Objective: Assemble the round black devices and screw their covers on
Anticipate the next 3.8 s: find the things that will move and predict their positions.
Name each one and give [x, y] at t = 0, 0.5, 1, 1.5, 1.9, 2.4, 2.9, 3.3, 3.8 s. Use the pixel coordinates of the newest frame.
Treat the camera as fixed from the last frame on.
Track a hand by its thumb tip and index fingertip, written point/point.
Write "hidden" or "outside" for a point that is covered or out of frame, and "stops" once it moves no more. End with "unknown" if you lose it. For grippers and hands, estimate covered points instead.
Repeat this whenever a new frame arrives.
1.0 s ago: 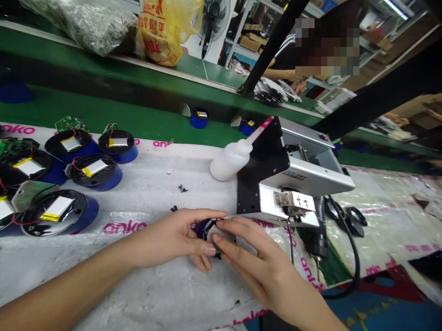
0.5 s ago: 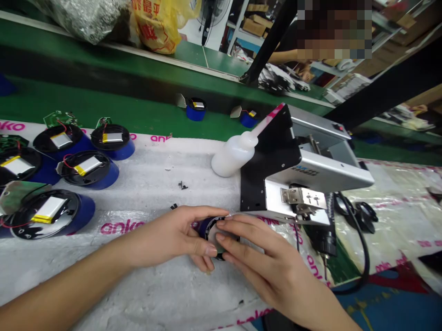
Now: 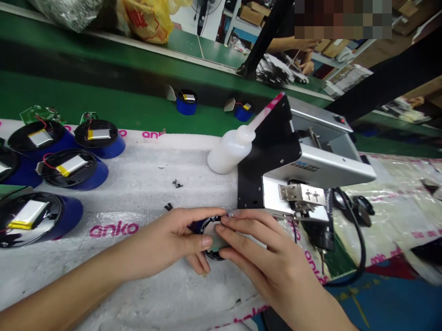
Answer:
round blue and black device with circuit board: [213, 236] [212, 234] [217, 237] [216, 238] [216, 238] [217, 239] [208, 236] [204, 237] [203, 238]
round black cover: hidden hidden [355, 199] [317, 290] [252, 248] [255, 259] [221, 245] [215, 239] [213, 240]
left hand: [219, 238]/[227, 210] [231, 233]/[230, 221] [245, 238]/[219, 213] [234, 236]/[225, 218] [230, 237]/[226, 218] [229, 238]/[225, 220] [221, 242]/[232, 216] [201, 236]/[226, 218] [209, 260]/[233, 225]
right hand: [226, 247]/[215, 228] [231, 256]/[217, 235] [357, 195]/[364, 185] [291, 305]/[306, 283] [241, 265]/[244, 228] [233, 289]/[256, 229] [207, 265]/[221, 218] [204, 256]/[214, 216] [202, 253]/[212, 216]

